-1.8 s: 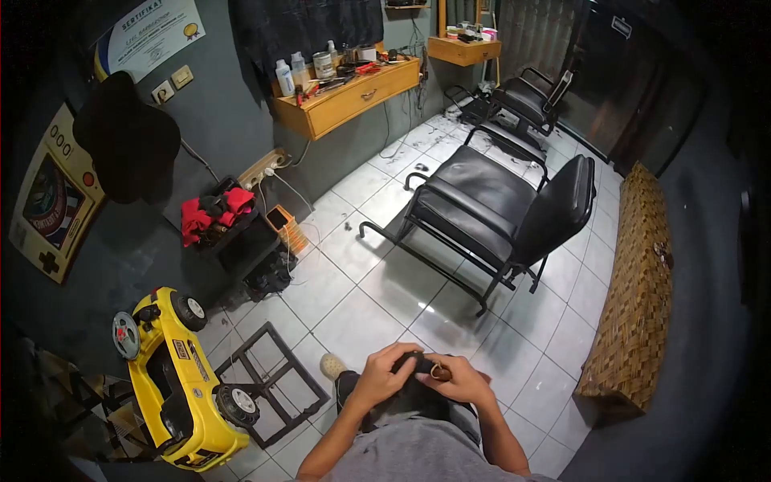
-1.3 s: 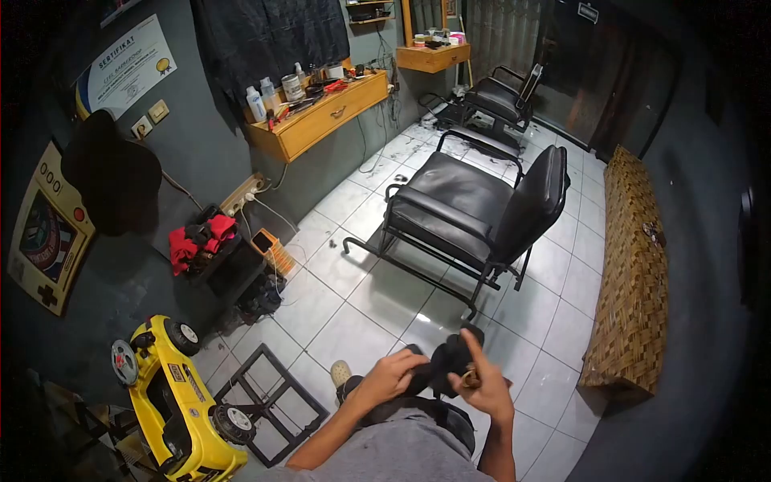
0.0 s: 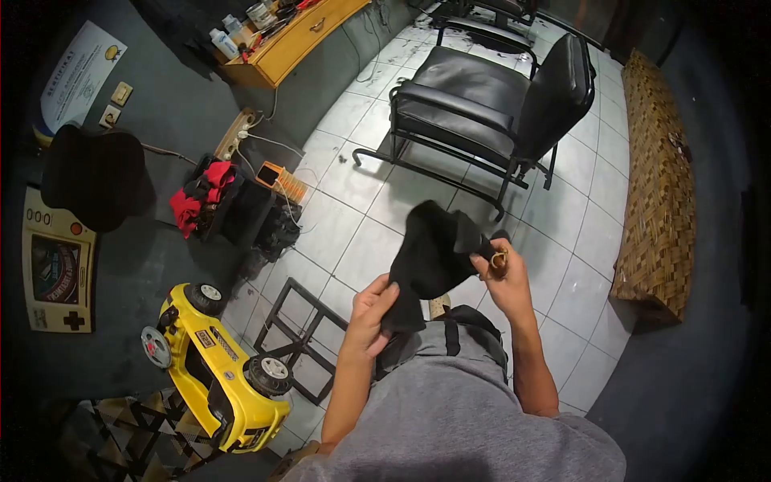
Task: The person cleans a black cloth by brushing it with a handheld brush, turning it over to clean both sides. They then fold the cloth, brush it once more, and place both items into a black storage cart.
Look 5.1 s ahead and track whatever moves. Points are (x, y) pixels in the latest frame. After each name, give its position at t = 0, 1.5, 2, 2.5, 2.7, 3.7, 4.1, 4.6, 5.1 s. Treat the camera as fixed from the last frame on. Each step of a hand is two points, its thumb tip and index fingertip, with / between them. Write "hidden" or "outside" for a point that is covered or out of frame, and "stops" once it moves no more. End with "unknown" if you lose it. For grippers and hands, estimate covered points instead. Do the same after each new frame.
black cloth: (430, 254) (491, 271) (490, 267) (482, 267) (464, 280) (424, 265) (455, 265) (447, 225) (440, 300)
wooden hand brush: (498, 259) (525, 301) (499, 310) (495, 308) (481, 304) (544, 284) (559, 272) (540, 249) (526, 304)
left hand: (395, 289)/(403, 277) (476, 281)/(471, 263) (466, 288)/(460, 270) (466, 293)/(463, 280) (435, 282)/(432, 268) (325, 257)/(322, 248) (344, 269)/(353, 257) (365, 255)/(368, 243) (369, 288)/(375, 280)
right hand: (473, 257)/(487, 247) (494, 288)/(487, 276) (479, 289)/(487, 285) (474, 289)/(482, 283) (462, 300)/(469, 294) (525, 263)/(532, 255) (533, 265)/(543, 256) (558, 240)/(555, 220) (516, 287)/(514, 279)

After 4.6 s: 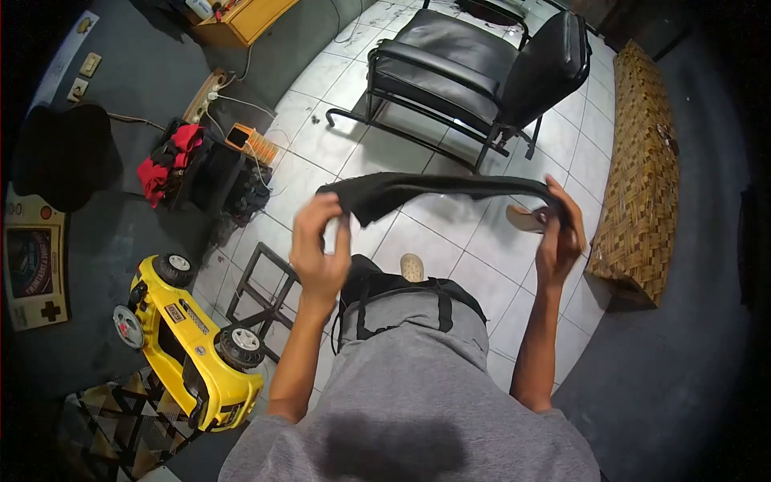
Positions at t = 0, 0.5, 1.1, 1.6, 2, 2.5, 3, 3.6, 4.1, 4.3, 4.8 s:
black cloth: (428, 186) (416, 267) (414, 265) (402, 234) (405, 218) (413, 218) (402, 231) (374, 225) (399, 317) (408, 335) (409, 320)
wooden hand brush: (528, 218) (506, 275) (510, 266) (518, 256) (489, 213) (441, 247) (436, 240) (479, 229) (500, 326) (495, 303) (470, 312)
left hand: (335, 217)/(337, 203) (339, 253)/(346, 244) (323, 263)/(328, 253) (301, 242)/(297, 231) (351, 210)/(346, 209) (393, 233)/(389, 220) (375, 237)/(374, 222) (322, 225)/(325, 213) (354, 352)/(367, 348) (360, 386)/(378, 377) (365, 346)/(378, 319)
right hand: (546, 211)/(546, 189) (496, 256)/(495, 248) (490, 260)/(491, 255) (512, 244)/(514, 235) (467, 202)/(474, 201) (417, 247)/(411, 232) (411, 241)/(416, 233) (418, 231)/(423, 211) (480, 364)/(463, 349) (471, 345)/(456, 338) (462, 328)/(438, 315)

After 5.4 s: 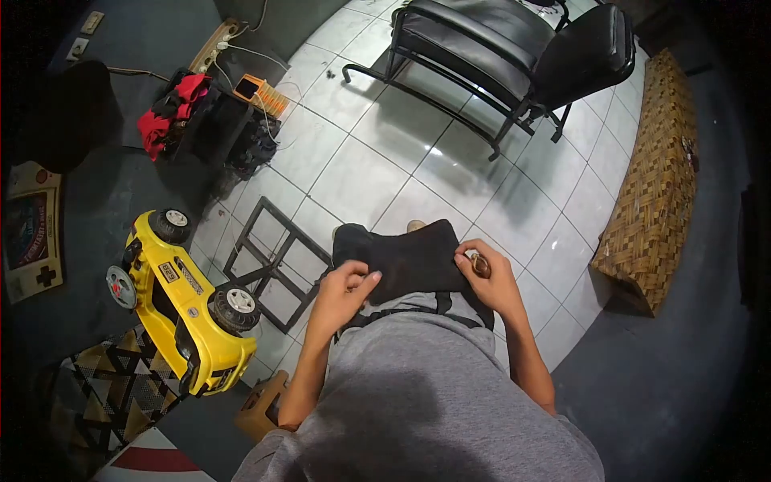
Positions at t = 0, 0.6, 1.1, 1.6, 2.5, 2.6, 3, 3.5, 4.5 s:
black cloth: (412, 261) (413, 258) (390, 232) (292, 234) (184, 166) (191, 162) (196, 128) (208, 81) (230, 137)
wooden hand brush: (479, 264) (479, 267) (458, 206) (369, 159) (211, 146) (219, 146) (211, 105) (228, 58) (242, 123)
left hand: (377, 274)/(370, 287) (395, 298)/(384, 264) (377, 209)/(387, 198) (248, 217)/(275, 210) (192, 204)/(190, 168) (195, 187)/(197, 165) (202, 135)/(196, 117) (169, 89)/(165, 93) (221, 149)/(231, 151)
right hand: (459, 258)/(465, 249) (463, 281)/(458, 253) (429, 234)/(428, 198) (344, 178)/(350, 176) (188, 157)/(209, 138) (197, 157)/(218, 137) (202, 119)/(203, 114) (218, 64)/(224, 64) (234, 123)/(244, 123)

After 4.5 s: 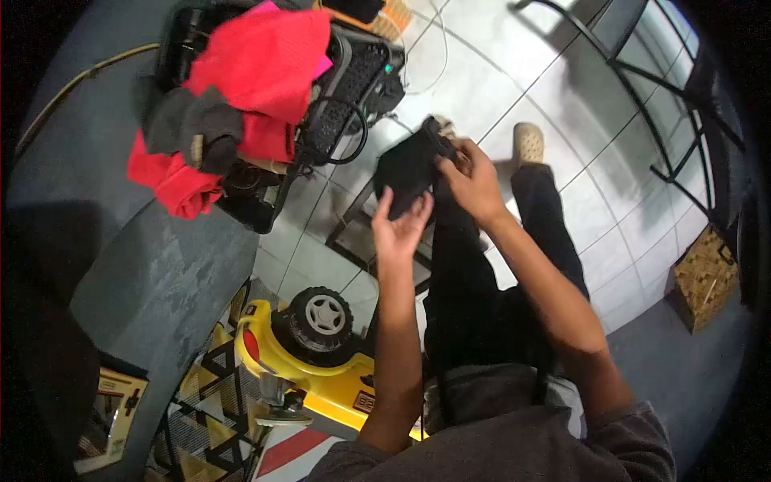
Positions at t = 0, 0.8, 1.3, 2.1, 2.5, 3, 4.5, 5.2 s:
black cloth: (410, 169) (326, 134) (347, 76) hidden hidden hidden hidden hidden
wooden hand brush: (455, 157) (408, 134) (437, 94) (483, 139) (579, 290) (287, 152) hidden hidden
gray cloth: (193, 128) (193, 128) (193, 128) (193, 128) (193, 128) (193, 128) outside (706, 355)
left hand: (385, 189)/(403, 183) (311, 140)/(310, 143) (336, 91)/(331, 99) (444, 175)/(448, 175) (500, 267)/(521, 248) (368, 251)/(384, 218) outside unknown
right hand: (438, 157)/(449, 145) (338, 126)/(338, 113) (366, 79)/(372, 72) (462, 161)/(472, 155) (553, 372)/(558, 333) (414, 277)/(430, 205) unknown

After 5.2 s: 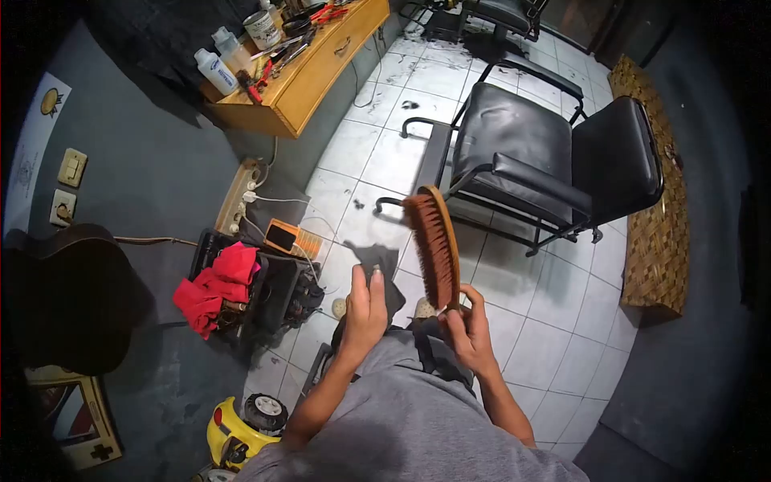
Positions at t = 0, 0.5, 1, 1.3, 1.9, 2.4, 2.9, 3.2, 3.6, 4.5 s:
wooden hand brush: (437, 253) (425, 283) (353, 317) (390, 316) (391, 370) (414, 385) (489, 327) (452, 355) (472, 360) (476, 439)
gray cloth: (378, 277) (379, 295) (343, 343) (317, 384) (364, 415) (357, 419) (454, 390) (472, 394) (481, 408) outside
left hand: (378, 275)/(377, 270) (358, 284)/(364, 278) (308, 344)/(303, 325) (294, 383)/(297, 372) (371, 439)/(366, 426) (371, 436)/(377, 432) (432, 409)/(431, 397) (461, 412)/(454, 400) (468, 421)/(461, 411) outside
right hand: (452, 310)/(448, 291) (442, 301)/(445, 310) (396, 334)/(402, 334) (402, 343)/(417, 345) (380, 422)/(391, 414) (432, 410)/(434, 409) (511, 362)/(504, 374) (495, 360)/(494, 361) (516, 371)/(517, 380) (490, 438)/(493, 432)

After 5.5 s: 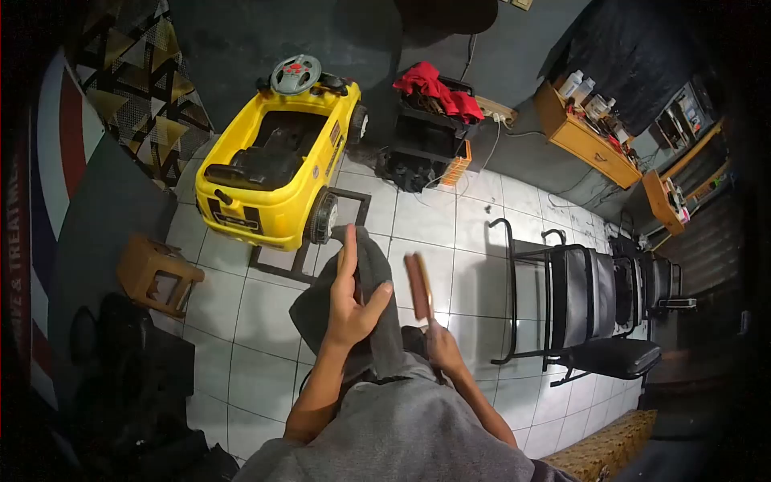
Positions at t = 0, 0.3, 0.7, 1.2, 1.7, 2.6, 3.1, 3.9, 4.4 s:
wooden hand brush: (420, 290) (396, 277) (415, 281) (398, 311) (394, 314) (398, 288) (373, 300) (399, 317) (386, 297)
gray cloth: (367, 289) (371, 268) (361, 279) (371, 266) (368, 268) (340, 266) (329, 264) (366, 277) (382, 276)
left hand: (388, 284)/(354, 228) (378, 267)/(341, 221) (380, 282)/(338, 232) (385, 280)/(335, 224) (377, 274)/(315, 227) (349, 271)/(286, 238) (334, 272)/(278, 239) (374, 298)/(334, 238) (391, 310)/(364, 244)
right hand: (433, 322)/(428, 341) (410, 320)/(404, 334) (430, 321)/(422, 342) (424, 332)/(425, 342) (409, 325)/(406, 336) (416, 320)/(415, 334) (396, 322)/(399, 330) (411, 329)/(415, 338) (408, 319)/(402, 327)

